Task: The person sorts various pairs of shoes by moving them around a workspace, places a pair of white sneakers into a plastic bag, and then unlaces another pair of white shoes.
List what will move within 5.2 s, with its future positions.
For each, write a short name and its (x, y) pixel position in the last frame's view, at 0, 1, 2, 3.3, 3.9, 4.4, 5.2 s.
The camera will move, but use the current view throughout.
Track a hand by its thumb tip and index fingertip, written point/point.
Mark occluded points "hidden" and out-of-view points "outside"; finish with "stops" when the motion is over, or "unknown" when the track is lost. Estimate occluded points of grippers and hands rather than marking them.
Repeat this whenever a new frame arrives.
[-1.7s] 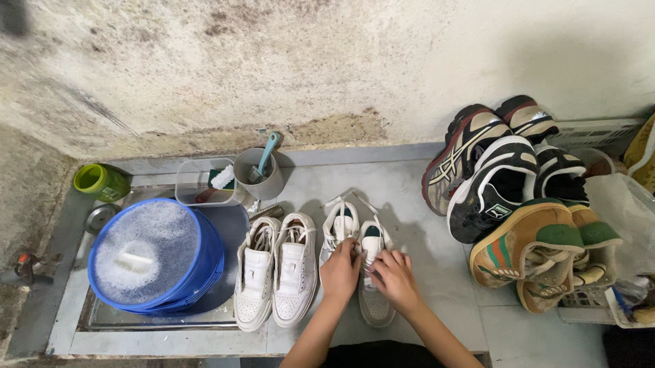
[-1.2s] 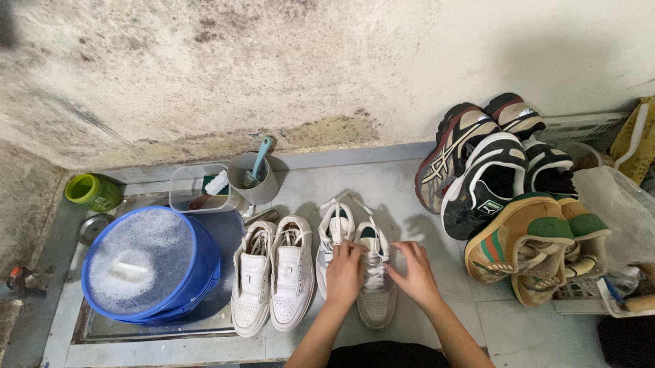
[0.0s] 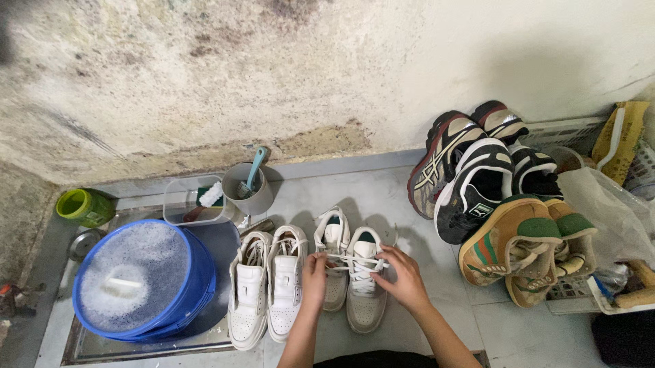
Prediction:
white shoelace: (360, 267) (355, 273) (359, 271) (363, 281) (367, 272) (382, 268) (366, 270)
left hand: (318, 251)/(325, 253) (296, 255)/(285, 250) (355, 257)/(349, 245) (353, 255)/(343, 253) stops
right hand: (373, 274)/(380, 256) (371, 274)/(373, 264) (363, 273)/(361, 261) (358, 273)/(357, 267) (369, 275)/(366, 269) (410, 271)/(416, 254) (360, 271)/(359, 264)

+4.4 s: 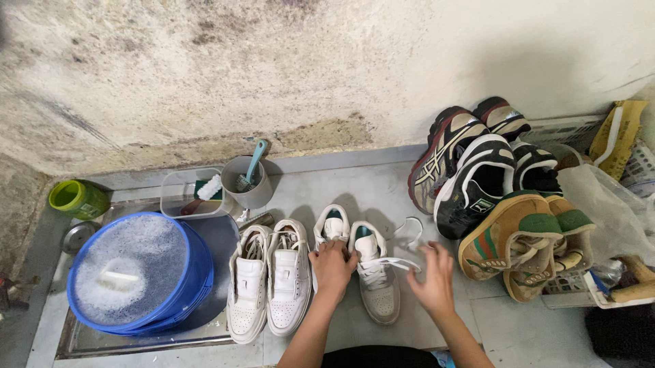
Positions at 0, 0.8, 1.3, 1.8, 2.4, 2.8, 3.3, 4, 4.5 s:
white shoelace: (383, 266) (367, 268) (407, 275) (382, 274) (382, 276) (380, 273) (371, 269) (365, 266) (354, 263)
left hand: (355, 254)/(345, 254) (355, 254)/(344, 255) (354, 255)/(343, 251) (379, 263)/(374, 253) (380, 265)/(378, 260) (372, 259)/(365, 254) (357, 254)/(360, 249) (335, 249)/(346, 261) (296, 257)/(309, 254)
right hand: (411, 270)/(418, 253) (362, 269)/(361, 262) (487, 288)/(493, 288) (379, 254)/(385, 246) (384, 255)/(382, 249) (387, 254)/(386, 249) (384, 253)/(383, 247) stops

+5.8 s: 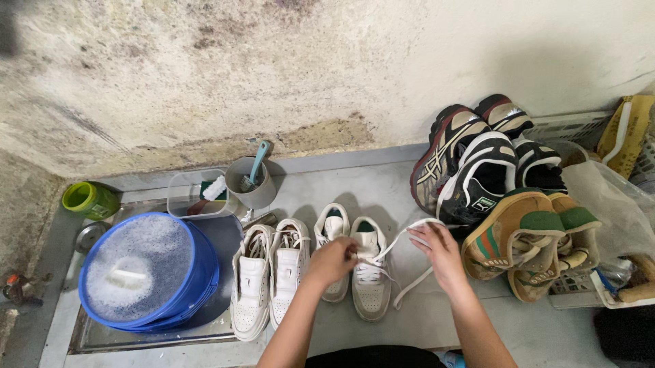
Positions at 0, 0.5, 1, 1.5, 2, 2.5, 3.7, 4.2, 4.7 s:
white shoelace: (381, 259) (373, 265) (375, 271) (382, 262) (373, 267) (371, 266) (371, 250) (372, 252) (372, 257)
left hand: (362, 262)/(360, 248) (367, 228)/(365, 230) (367, 275)/(360, 265) (360, 270)/(356, 261) (368, 271)/(367, 260) (369, 265)/(358, 262) (336, 237)/(341, 240) (328, 232)/(330, 244) (314, 239)/(327, 238)
right hand: (430, 233)/(423, 229) (386, 269)/(388, 261) (387, 285)/(395, 284) (400, 236)/(400, 222) (377, 269)/(385, 261) (377, 270)/(383, 263) (389, 252)/(394, 251) (396, 256)/(405, 254) (402, 252)/(402, 250)

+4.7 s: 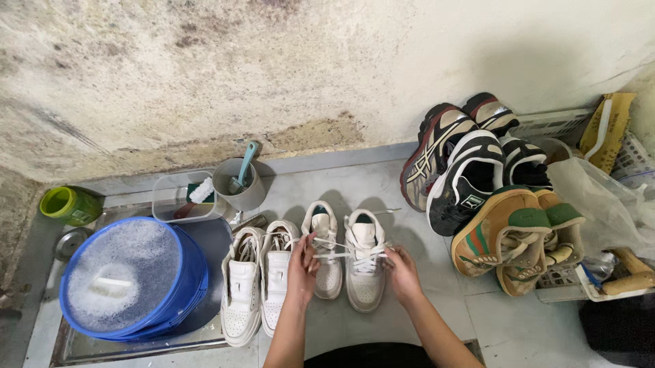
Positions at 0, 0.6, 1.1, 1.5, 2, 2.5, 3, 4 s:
white shoelace: (359, 256) (359, 256) (356, 251) (358, 254) (366, 255) (363, 249) (361, 259) (363, 239)
left hand: (301, 238)/(314, 237) (295, 240)/(308, 243) (278, 236)/(292, 243) (259, 241)/(270, 232) (315, 215)/(326, 219) (350, 195)/(336, 191) (348, 243)/(337, 226) (362, 272)/(354, 239)
right hand: (389, 249)/(389, 248) (397, 250)/(391, 252) (390, 264)/(391, 273) (429, 248)/(418, 236) (427, 247)/(421, 247) (397, 203)/(404, 188) (364, 268)/(366, 261) (363, 275)/(367, 268)

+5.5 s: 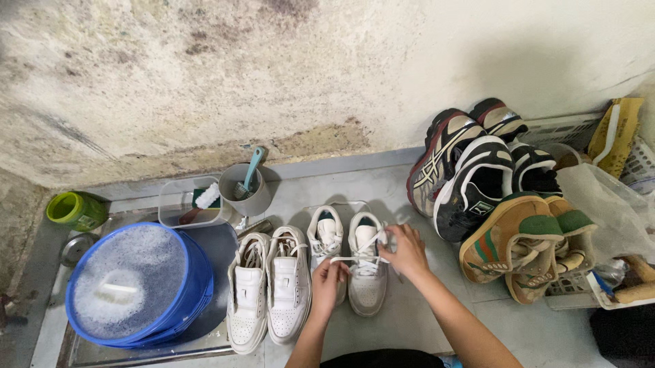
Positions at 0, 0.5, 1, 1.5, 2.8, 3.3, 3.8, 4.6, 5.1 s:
white shoelace: (361, 261) (370, 258) (346, 256) (365, 262) (366, 266) (372, 264) (393, 261) (367, 261) (376, 257)
left hand: (348, 265)/(351, 265) (373, 257)/(370, 249) (286, 243)/(285, 238) (364, 260)/(365, 253) (355, 244)/(346, 245) (358, 245)/(349, 247) (354, 240)/(345, 246) stops
right hand: (380, 249)/(389, 229) (372, 247)/(384, 230) (378, 247)/(386, 233) (372, 245)/(382, 232) (369, 266)/(370, 260) (376, 277)/(378, 261) (447, 271)/(452, 270) (368, 262)/(373, 257) (396, 256)/(399, 251)

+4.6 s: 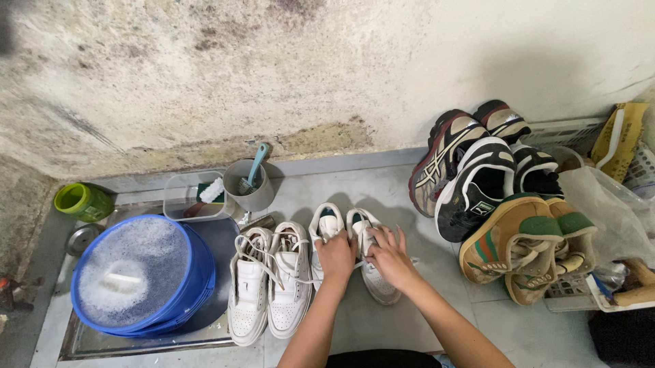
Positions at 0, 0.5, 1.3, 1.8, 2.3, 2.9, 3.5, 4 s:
white shoelace: (368, 260) (377, 256) (378, 260) (375, 259) (372, 256) (354, 258) (375, 260) (381, 260)
left hand: (355, 237)/(346, 242) (353, 241)/(345, 240) (376, 264)/(372, 252) (365, 258)/(371, 253) (364, 259)/(363, 248) (310, 247)/(319, 247) (367, 253)/(368, 244) (383, 262)/(381, 257)
right hand: (370, 261)/(374, 256) (398, 255)/(400, 251) (381, 247)/(379, 232) (384, 244)/(384, 237) (386, 246)/(389, 238) stops

